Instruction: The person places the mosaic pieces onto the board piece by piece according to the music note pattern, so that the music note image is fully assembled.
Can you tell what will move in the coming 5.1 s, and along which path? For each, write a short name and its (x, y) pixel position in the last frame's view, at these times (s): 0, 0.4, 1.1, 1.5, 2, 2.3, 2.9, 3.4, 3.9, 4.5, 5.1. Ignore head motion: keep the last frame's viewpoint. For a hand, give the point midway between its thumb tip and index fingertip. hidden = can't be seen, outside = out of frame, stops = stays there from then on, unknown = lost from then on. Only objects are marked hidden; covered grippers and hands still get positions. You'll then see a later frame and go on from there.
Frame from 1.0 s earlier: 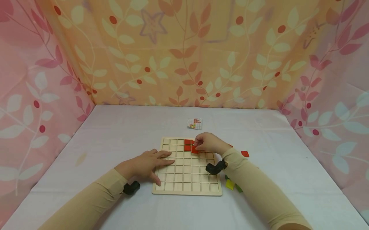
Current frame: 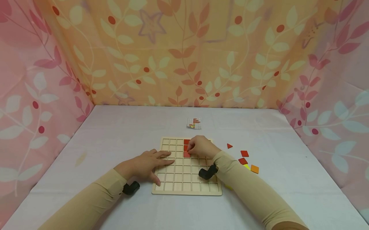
red square tile: (244, 153) (244, 153) (244, 153) (244, 153) (244, 153) (245, 154) (244, 153) (233, 146) (213, 147) (196, 150) (195, 154)
right hand: (188, 154) (188, 154) (216, 148) (230, 148) (242, 153) (244, 155) (244, 156) (233, 148) (213, 147) (198, 149) (195, 153)

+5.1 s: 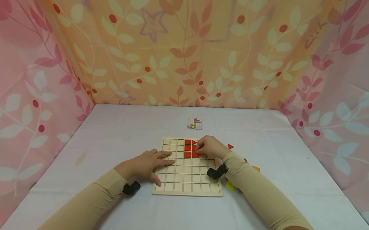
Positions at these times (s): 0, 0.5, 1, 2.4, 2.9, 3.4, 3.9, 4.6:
red square tile: hidden hidden hidden (244, 162) (245, 163) (241, 161) (223, 150) (205, 152)
right hand: (196, 153) (196, 154) (208, 149) (244, 164) (245, 164) (240, 160) (223, 150) (206, 151)

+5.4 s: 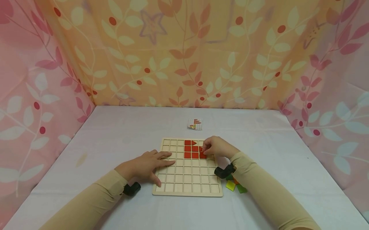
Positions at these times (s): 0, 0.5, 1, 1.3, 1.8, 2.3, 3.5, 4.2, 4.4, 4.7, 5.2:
red triangle tile: hidden hidden hidden hidden (230, 148) (229, 146) (211, 155) stops
right hand: (203, 154) (203, 155) (210, 147) (221, 144) (230, 148) (229, 148) (211, 155) (211, 157) (211, 157) (211, 156) (223, 153)

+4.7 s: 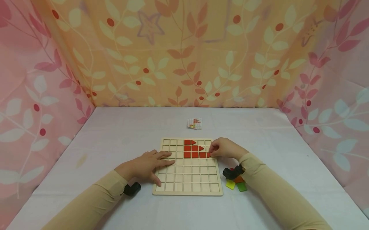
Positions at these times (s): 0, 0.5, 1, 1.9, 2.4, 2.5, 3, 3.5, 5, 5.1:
orange square tile: (245, 178) (245, 178) (245, 178) (246, 179) (247, 178) (246, 176) (227, 158) (203, 155) (187, 162) (187, 162)
right hand: (210, 155) (222, 152) (236, 160) (245, 179) (247, 178) (246, 176) (228, 159) (203, 155) (188, 162) (188, 162)

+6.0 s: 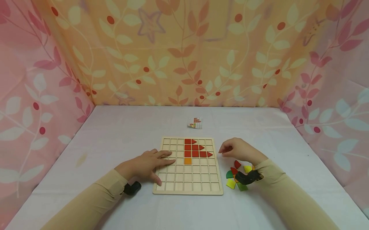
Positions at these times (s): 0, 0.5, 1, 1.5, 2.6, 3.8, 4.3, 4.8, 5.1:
light green square tile: (243, 187) (243, 187) (243, 187) (243, 188) (216, 162) (188, 167) stops
right hand: (221, 156) (232, 168) (241, 183) (244, 188) (216, 162) (188, 166) (187, 168) (190, 168) (199, 163)

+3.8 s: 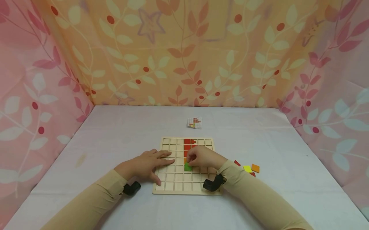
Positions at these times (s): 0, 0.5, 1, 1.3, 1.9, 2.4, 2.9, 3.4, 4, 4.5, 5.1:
orange square tile: (255, 168) (255, 168) (255, 168) (255, 168) (255, 168) (255, 168) (255, 168) (255, 165) (232, 152) (204, 158) (190, 168)
right hand: (187, 166) (187, 168) (189, 168) (198, 163) (229, 161) (251, 165) (255, 170) (254, 167) (231, 154) (204, 159) (190, 167)

